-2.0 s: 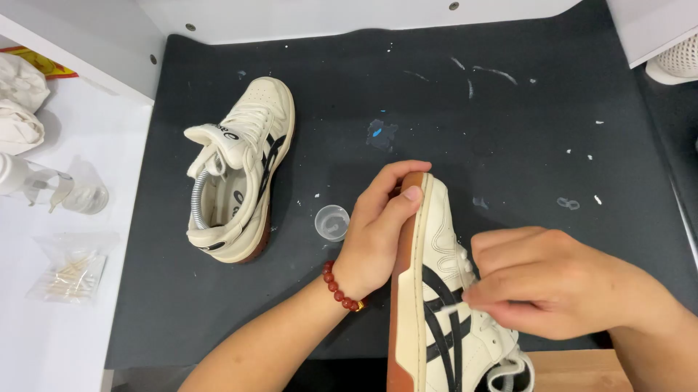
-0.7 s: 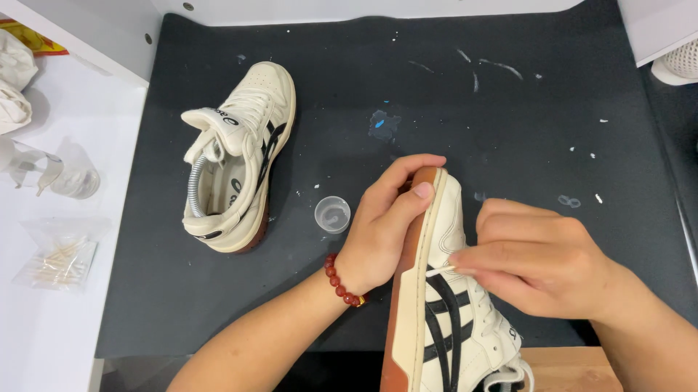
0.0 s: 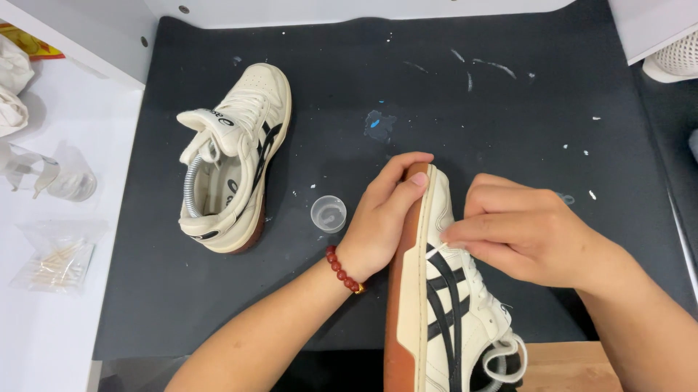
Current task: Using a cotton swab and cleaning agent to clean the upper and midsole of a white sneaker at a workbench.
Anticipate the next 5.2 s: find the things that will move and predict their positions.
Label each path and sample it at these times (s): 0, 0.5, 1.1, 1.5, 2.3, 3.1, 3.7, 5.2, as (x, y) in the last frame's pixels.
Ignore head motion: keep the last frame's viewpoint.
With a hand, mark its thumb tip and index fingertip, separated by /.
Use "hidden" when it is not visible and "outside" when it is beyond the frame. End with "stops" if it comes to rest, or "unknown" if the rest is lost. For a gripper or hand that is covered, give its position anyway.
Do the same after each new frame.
white sneaker with black stripes: (445, 289) (443, 294) (442, 296) (440, 293) (439, 293) (439, 304) (439, 309) (428, 304)
cotton swab: (448, 244) (455, 270) (454, 275) (467, 295) (470, 330) (475, 354) (478, 352) (449, 304)
left hand: (420, 177)/(434, 162) (417, 183)/(436, 166) (406, 182)/(432, 165) (408, 181)/(434, 164) (406, 183)/(434, 163) (409, 185)/(434, 169) (411, 187)/(434, 173) (415, 183)/(428, 166)
right hand: (460, 248)/(447, 236) (475, 271)/(459, 260) (471, 277)/(461, 269) (489, 303)/(473, 291) (491, 347)/(475, 325) (499, 370)/(482, 347) (502, 372)/(486, 347) (466, 307)/(453, 305)

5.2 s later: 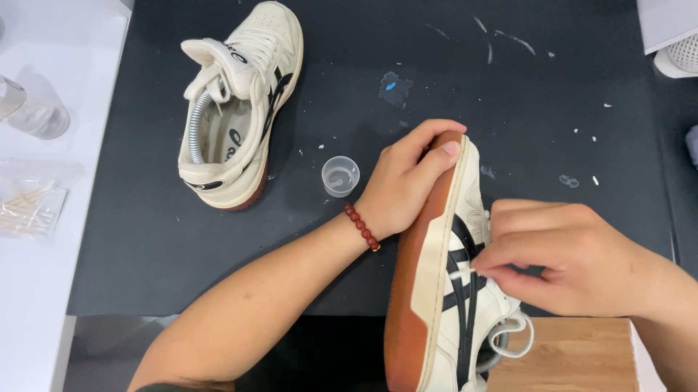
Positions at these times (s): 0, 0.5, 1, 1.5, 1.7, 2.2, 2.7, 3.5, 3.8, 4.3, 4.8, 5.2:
cotton swab: (474, 270) (480, 281) (474, 267) (474, 276) (473, 274) (481, 284) (485, 295) (483, 316) (483, 309) (485, 348) (484, 375) (488, 365)
right hand: (491, 274)/(480, 271) (498, 291)/(490, 287) (492, 277)/(490, 277) (497, 281)/(484, 281) (492, 281)/(485, 276) (500, 291)/(494, 282) (503, 301)/(500, 291) (500, 321)/(490, 311) (500, 315)/(495, 307) (501, 359)/(512, 354) outside/(500, 382) (504, 384)/(507, 376)

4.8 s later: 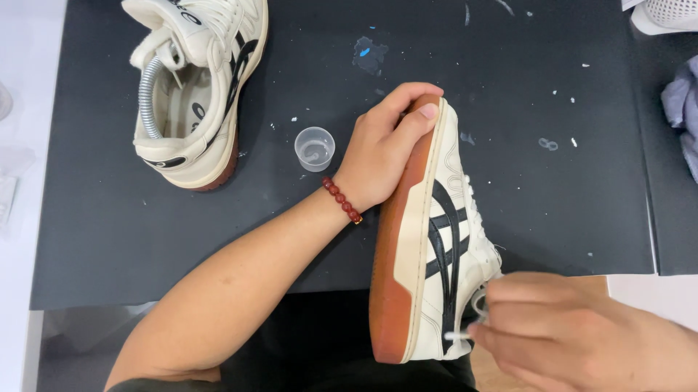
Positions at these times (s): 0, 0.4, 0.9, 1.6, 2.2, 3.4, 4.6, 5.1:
white sneaker with black stripes: (432, 233) (432, 233) (436, 234) (442, 238) (447, 247) (439, 241) stops
cotton swab: (469, 335) (473, 326) (478, 329) (477, 206) (526, 139) (529, 172) stops
gray-blue cloth: (683, 109) (683, 109) (683, 109) (683, 109) (683, 109) outside (479, 295) (479, 244)
left hand: (429, 110)/(442, 95) (430, 111)/(441, 96) (433, 107)/(446, 93) (426, 106)/(446, 94) (431, 112)/(449, 101) (429, 107)/(433, 110) (433, 111)/(438, 113) (430, 108)/(439, 109)
right hand: (485, 353)/(485, 341) (489, 342)/(492, 334) (497, 341)/(501, 337) (488, 209)/(480, 199) (523, 144)/(520, 139) (687, 231)/(687, 224) (494, 328)/(479, 303) (468, 261)/(460, 235)

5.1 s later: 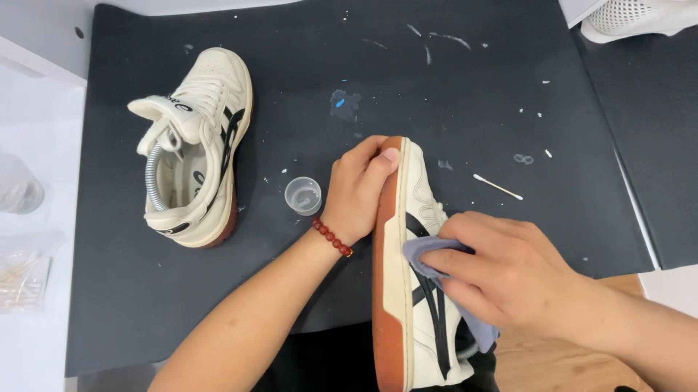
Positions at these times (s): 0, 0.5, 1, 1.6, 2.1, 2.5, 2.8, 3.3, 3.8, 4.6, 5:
white sneaker with black stripes: (420, 267) (418, 270) (424, 271) (422, 273) (425, 274) (422, 274) (423, 271) (425, 266) (423, 251) stops
cotton swab: (498, 187) (498, 187) (498, 187) (498, 187) (498, 187) (498, 187) (498, 187) (499, 179) (460, 216) (449, 214) (453, 213)
gray-blue cloth: (445, 267) (442, 285) (476, 381) (452, 328) (489, 363) (657, 268) (602, 188) (609, 171) stops
right hand: (444, 283)/(431, 260) (453, 309)/(438, 287) outside/(484, 383) (468, 365)/(454, 337) outside/(506, 372) (677, 176)/(680, 165) (668, 94)/(667, 91) (499, 188)/(501, 182) (462, 224)/(459, 221) (458, 214)/(452, 210) (462, 218)/(457, 216)

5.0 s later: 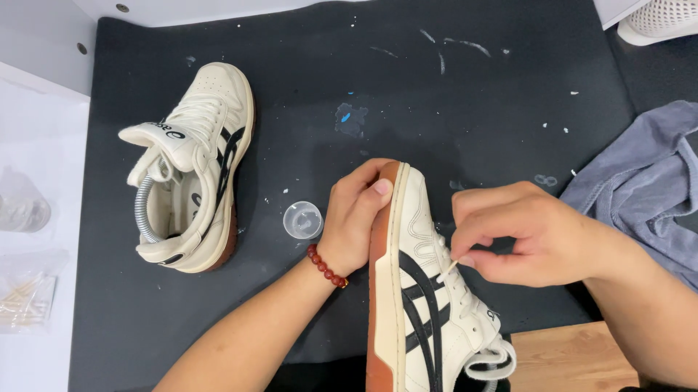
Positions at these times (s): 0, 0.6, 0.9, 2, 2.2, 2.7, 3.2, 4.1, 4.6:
cotton swab: (457, 261) (457, 269) (460, 265) (450, 276) (436, 280) (433, 280) (442, 281) (436, 285) (463, 301)
left hand: (386, 183)/(405, 171) (388, 182)/(404, 171) (388, 182)/(404, 171) (390, 180)/(406, 170) stops
right hand: (468, 265)/(463, 263) (468, 267)/(461, 266) (469, 263)/(466, 261) (467, 269)/(463, 268) (451, 270)/(449, 268) (448, 273)/(444, 272) (456, 281)/(451, 278) (454, 275)/(447, 274) (483, 284)/(480, 284)

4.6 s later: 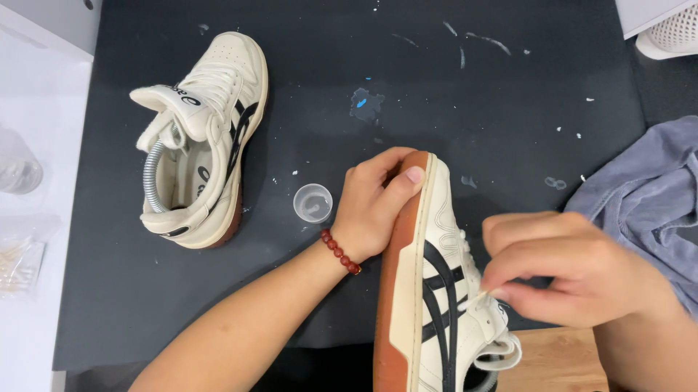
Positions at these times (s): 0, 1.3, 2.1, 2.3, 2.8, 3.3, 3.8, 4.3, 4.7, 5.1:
cotton swab: (482, 295) (460, 305) (480, 288) (500, 289) (486, 317) (487, 310) (482, 315) (489, 320) (488, 317) (483, 322)
right hand: (501, 280)/(500, 279) (476, 322)/(479, 313) (500, 304)/(498, 296) (519, 292)/(513, 288) (499, 320)/(496, 305) (495, 323)/(496, 307) (493, 322)/(494, 306) (499, 324)/(503, 313) (500, 324)/(505, 310) (499, 327)/(496, 313)

